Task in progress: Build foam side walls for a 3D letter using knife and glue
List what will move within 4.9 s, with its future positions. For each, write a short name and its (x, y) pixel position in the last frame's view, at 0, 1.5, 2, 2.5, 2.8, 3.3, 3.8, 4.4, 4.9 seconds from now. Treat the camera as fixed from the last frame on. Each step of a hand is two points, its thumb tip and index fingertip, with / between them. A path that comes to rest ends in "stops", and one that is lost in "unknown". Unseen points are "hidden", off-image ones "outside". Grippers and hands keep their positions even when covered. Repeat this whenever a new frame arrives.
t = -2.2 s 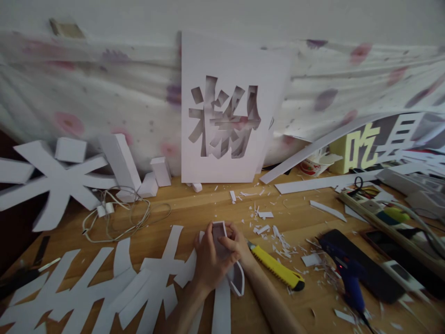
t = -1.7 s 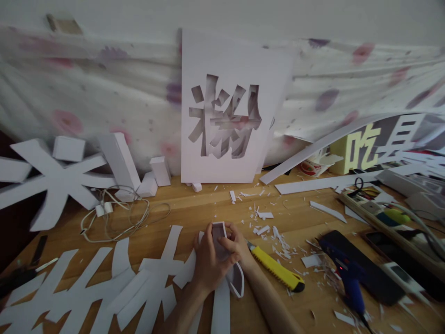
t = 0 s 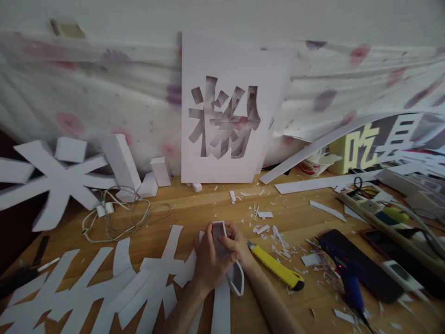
left hand: (232, 250)/(213, 223) (233, 250)/(215, 223) (234, 250)/(211, 224) (234, 250)/(211, 224) (234, 251)/(211, 225) (232, 251)/(212, 224) (232, 251)/(212, 226) (231, 251)/(212, 226) (232, 252)/(212, 232)

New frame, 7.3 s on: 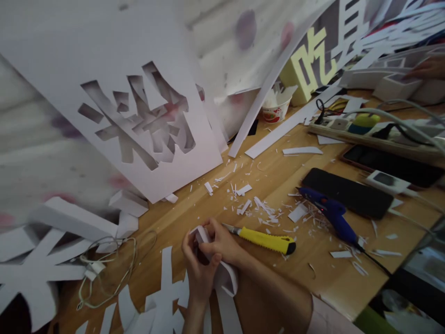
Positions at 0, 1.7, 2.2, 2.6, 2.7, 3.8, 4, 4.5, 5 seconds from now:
white foam 粉 character with partial side walls: (182, 295) outside outside (195, 309) (195, 311) (205, 303) stops
right hand: (203, 249)/(201, 230) (196, 284)/(197, 229) (222, 254)/(213, 232) (206, 237)/(210, 228) (206, 241)/(213, 235) (207, 237)/(215, 238) (206, 235)/(214, 236) (206, 236)/(214, 236) (209, 238)/(215, 236)

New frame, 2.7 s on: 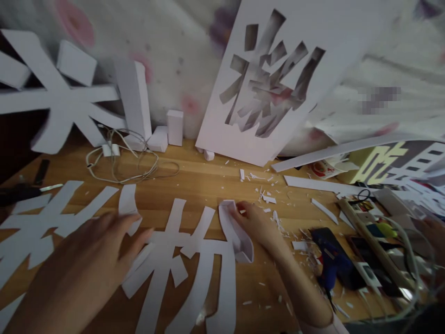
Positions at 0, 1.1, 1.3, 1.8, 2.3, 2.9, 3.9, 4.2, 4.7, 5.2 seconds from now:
right hand: (234, 208)/(235, 208) (229, 206)/(229, 210) (228, 204)/(228, 209) (227, 204)/(227, 209) (229, 208)/(229, 209) (230, 207)/(230, 209) (207, 225)/(216, 209) (205, 235)/(214, 217) (191, 257)/(210, 223) (190, 257)/(211, 223)

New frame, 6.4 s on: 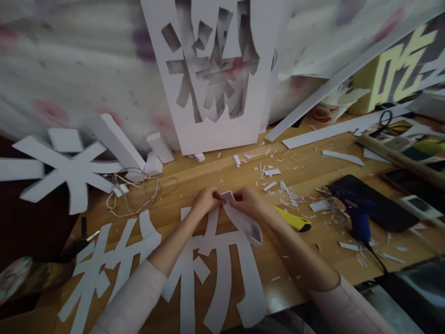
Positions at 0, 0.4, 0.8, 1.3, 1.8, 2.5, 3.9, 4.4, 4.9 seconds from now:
white foam 粉 character with partial side walls: (207, 243) (208, 244) (208, 242) (221, 257) (245, 250) (261, 238) (280, 300) (275, 302) (265, 312)
left hand: (225, 200)/(219, 200) (224, 195)/(219, 197) (224, 197)/(220, 198) (203, 203)/(211, 186) (240, 184)/(234, 149) (245, 171)/(241, 157) (270, 218)/(264, 184) (281, 233)/(269, 208) (261, 229)/(252, 222)
right hand: (231, 200)/(233, 208) (228, 201)/(232, 201) (225, 201)/(231, 199) (238, 186)/(239, 192) (246, 167)/(239, 165) (262, 177)/(261, 179) (275, 208)/(266, 195) (273, 221)/(265, 204) (265, 211)/(241, 206)

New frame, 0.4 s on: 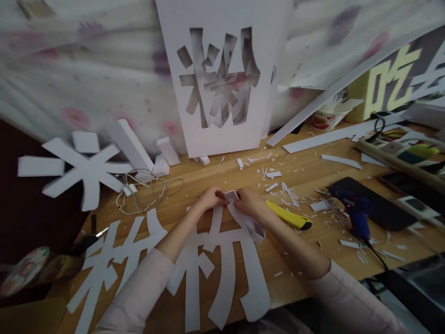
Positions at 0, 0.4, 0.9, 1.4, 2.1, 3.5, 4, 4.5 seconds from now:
white foam 粉 character with partial side walls: (212, 241) (212, 240) (226, 247) (249, 234) (263, 227) (280, 269) (275, 275) (267, 284)
left hand: (228, 195)/(223, 197) (228, 197)/(223, 198) (210, 196)/(216, 183) (245, 174)/(239, 147) (248, 167)/(245, 155) (271, 204)/(265, 173) (280, 217)/(270, 198) (263, 216)/(255, 212)
right hand: (232, 200)/(236, 200) (229, 200)/(235, 198) (241, 183)/(242, 188) (250, 161)/(243, 161) (264, 173)/(263, 176) (275, 199)/(267, 183) (274, 210)/(266, 191) (267, 200)/(245, 194)

